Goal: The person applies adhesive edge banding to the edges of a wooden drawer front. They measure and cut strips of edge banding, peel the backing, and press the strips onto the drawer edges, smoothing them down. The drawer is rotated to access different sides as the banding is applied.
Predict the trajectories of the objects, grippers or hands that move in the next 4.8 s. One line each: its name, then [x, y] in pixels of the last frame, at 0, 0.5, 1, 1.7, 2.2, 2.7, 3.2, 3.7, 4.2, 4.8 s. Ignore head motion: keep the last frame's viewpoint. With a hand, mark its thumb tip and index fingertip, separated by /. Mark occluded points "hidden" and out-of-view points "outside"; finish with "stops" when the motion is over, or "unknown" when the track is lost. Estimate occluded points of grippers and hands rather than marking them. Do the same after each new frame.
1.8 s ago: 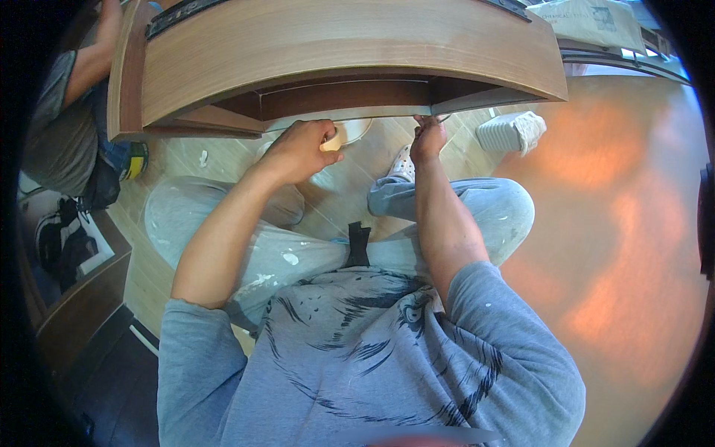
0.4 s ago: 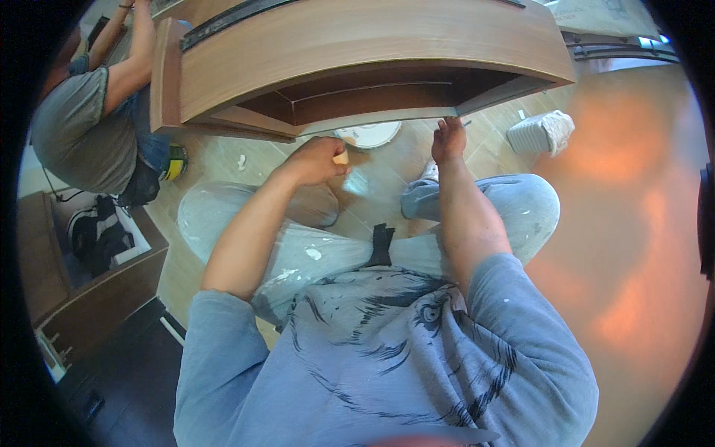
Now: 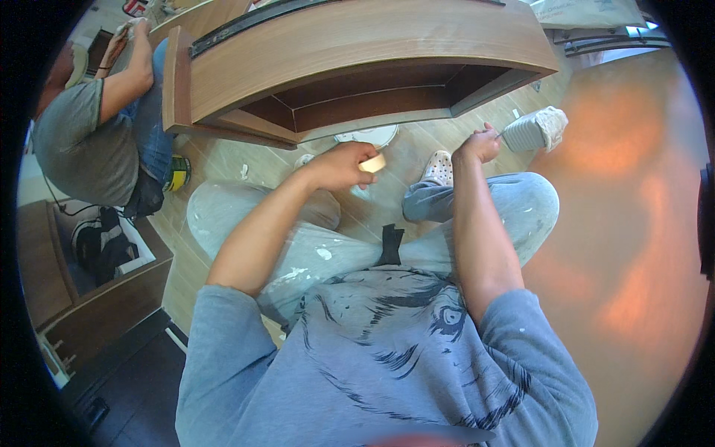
roll of cream masking tape: [372, 163] [306, 177] [196, 153] [296, 198] [369, 200] [399, 180] [367, 158] [308, 196] [277, 190] [244, 204]
small dark cutter blade: [497, 135] [360, 155] [369, 158] [393, 167] [411, 167] [430, 167] [435, 140] [378, 193] [301, 80] [263, 9]
left hand: [376, 184]/[374, 170] [314, 192]/[313, 174] [174, 161]/[181, 144] [289, 234]/[298, 203] [358, 240]/[350, 216] [396, 431]/[389, 402] outside/[367, 442] [279, 217]/[286, 172] [313, 224]/[294, 208] [252, 171]/[230, 162]
right hand: [488, 130]/[483, 126] [373, 156]/[362, 145] [335, 161]/[313, 132] [366, 187]/[346, 163] [393, 230]/[383, 197] [422, 209]/[414, 177] [403, 187]/[403, 157] [348, 231]/[346, 220] [274, 157]/[252, 114] [258, 60]/[261, 56]

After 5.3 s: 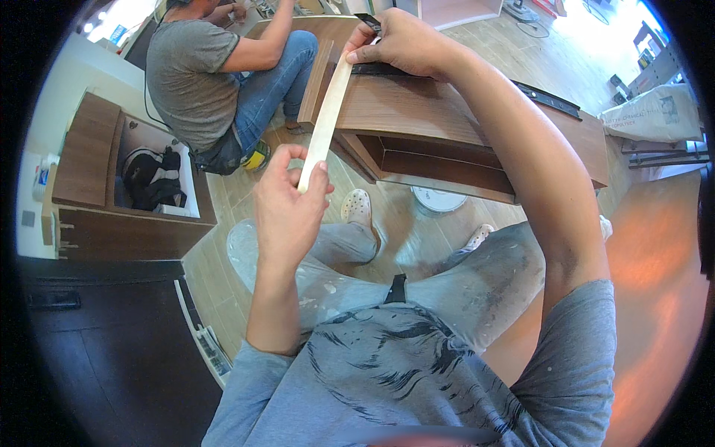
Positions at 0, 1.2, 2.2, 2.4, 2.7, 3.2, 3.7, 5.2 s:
roll of cream masking tape: [307, 179] [306, 144] [300, 140] [300, 139] [299, 139] [296, 140] [298, 139] [290, 147]
small dark cutter blade: [369, 21] [356, 20] [348, 23] stops
left hand: [323, 161]/[313, 158] [316, 133]/[307, 145] [310, 128]/[300, 142] [309, 128]/[300, 142] [309, 127]/[300, 142] [308, 129]/[300, 142] [310, 128]/[302, 138] [302, 130]/[289, 142]
right hand: [351, 62]/[353, 56] [342, 53]/[346, 48] [333, 49]/[340, 47] stops

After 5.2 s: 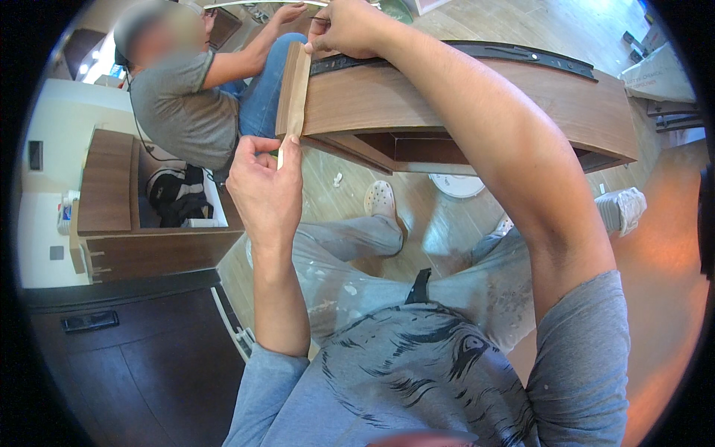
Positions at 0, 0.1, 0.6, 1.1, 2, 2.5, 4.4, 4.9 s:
small dark cutter blade: [320, 19] [319, 20] [311, 24] [310, 17] hidden hidden [291, 137] [298, 128]
left hand: [289, 138]/[280, 151] [291, 139]/[277, 145] [296, 140]/[277, 135] [297, 143]/[280, 135] [295, 141]/[275, 135] [295, 139]/[275, 131] [292, 139]/[288, 148] [295, 133]/[292, 140]
right hand: [308, 46]/[321, 40] [309, 47]/[322, 41] [311, 72]/[297, 42] [319, 57]/[298, 43] [309, 70]/[283, 71] [316, 76]/[289, 64] [325, 139]/[311, 129] [329, 130]/[312, 121]

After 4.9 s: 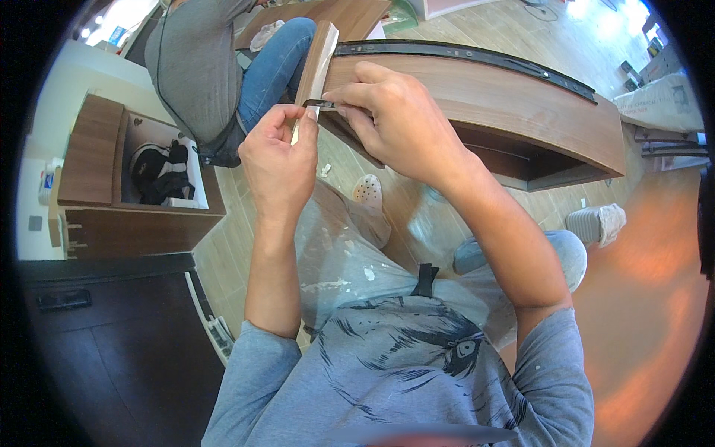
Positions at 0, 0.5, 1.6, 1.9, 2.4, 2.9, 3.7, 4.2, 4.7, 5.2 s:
roll of cream masking tape: [295, 132] [295, 134] [266, 104] [290, 67] [291, 66] [292, 66] [293, 65] [274, 94] [307, 126] [254, 107]
small dark cutter blade: [320, 104] [314, 106] [365, 79] [350, 71] [344, 56] hidden hidden [643, 238] [613, 189] [594, 186]
left hand: [311, 110]/[305, 118] [310, 114]/[304, 120] [276, 83]/[283, 77] [317, 56]/[320, 46] [317, 59]/[321, 44] [313, 58]/[321, 42] [302, 56]/[322, 44] [253, 94]/[283, 59] [349, 147]/[330, 124] [295, 113]/[265, 72]
right hand: [352, 111]/[335, 100] [343, 113]/[330, 104] [378, 79]/[363, 62] [358, 59]/[346, 49] [351, 52]/[352, 41] [356, 20]/[349, 13] [355, 211]/[302, 176] [619, 208]/[624, 191] [577, 173]/[597, 157] [567, 173]/[583, 165]

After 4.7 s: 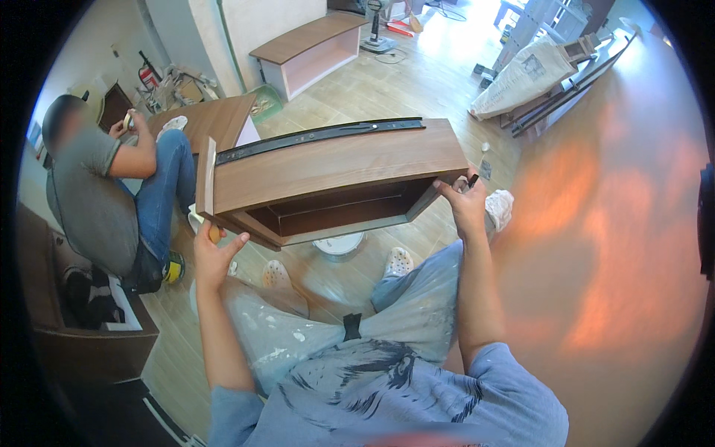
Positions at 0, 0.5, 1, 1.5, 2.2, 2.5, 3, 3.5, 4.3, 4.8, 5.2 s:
roll of cream masking tape: [209, 229] [167, 219] [189, 220] [199, 227] [206, 230] [205, 230] [174, 245] [299, 269] [309, 274] [345, 234] [423, 169]
small dark cutter blade: [473, 181] [458, 188] [475, 193] [411, 219] [257, 248] [249, 246] [401, 225] [341, 271] [350, 283] [392, 238] [475, 166]
wooden drawer with metal slide rail: [333, 177] [332, 177] [331, 175] [319, 176] stops
left hand: [246, 238]/[227, 223] [199, 219]/[169, 187] [225, 220]/[202, 199] [235, 226]/[221, 222] [238, 227]/[221, 216] [238, 225]/[221, 214] [211, 263]/[215, 249] [316, 317]/[325, 326] [288, 276]/[282, 270] [234, 230]/[230, 226] [212, 196]/[210, 199]
right hand: [435, 185]/[450, 164] [430, 190]/[443, 177] [445, 189]/[465, 168] [411, 202]/[401, 171] [267, 242]/[232, 208] [265, 245]/[229, 208] [376, 217]/[368, 190] [310, 290]/[311, 276] [321, 301]/[311, 273] [350, 262]/[337, 220] [430, 171]/[426, 155]

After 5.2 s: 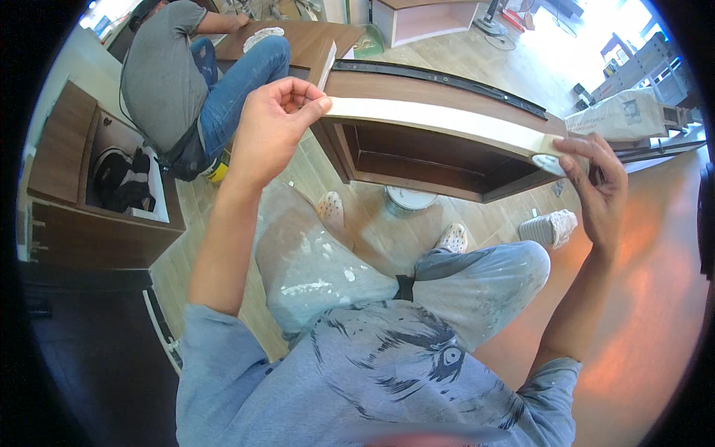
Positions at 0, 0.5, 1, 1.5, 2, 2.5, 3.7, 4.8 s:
roll of cream masking tape: [551, 155] [533, 151] [518, 143] [517, 142] [518, 142] [515, 143] [493, 137] [490, 136]
small dark cutter blade: [595, 174] [563, 151] [535, 131] [532, 125] [533, 125] [529, 130] [499, 128] [494, 126]
left hand: [325, 96]/[318, 99] [331, 97]/[325, 92] [316, 97]/[310, 98] [313, 98]/[309, 92] [312, 103]/[311, 96] [312, 100]/[309, 87] [311, 105]/[314, 95] [357, 146]/[385, 91]
right hand: [557, 160]/[557, 144] [537, 147]/[537, 138] [518, 135]/[520, 129] [514, 130]/[516, 125] [512, 129]/[516, 124] [512, 133]/[516, 128] [501, 134]/[508, 125] [502, 135]/[505, 124]

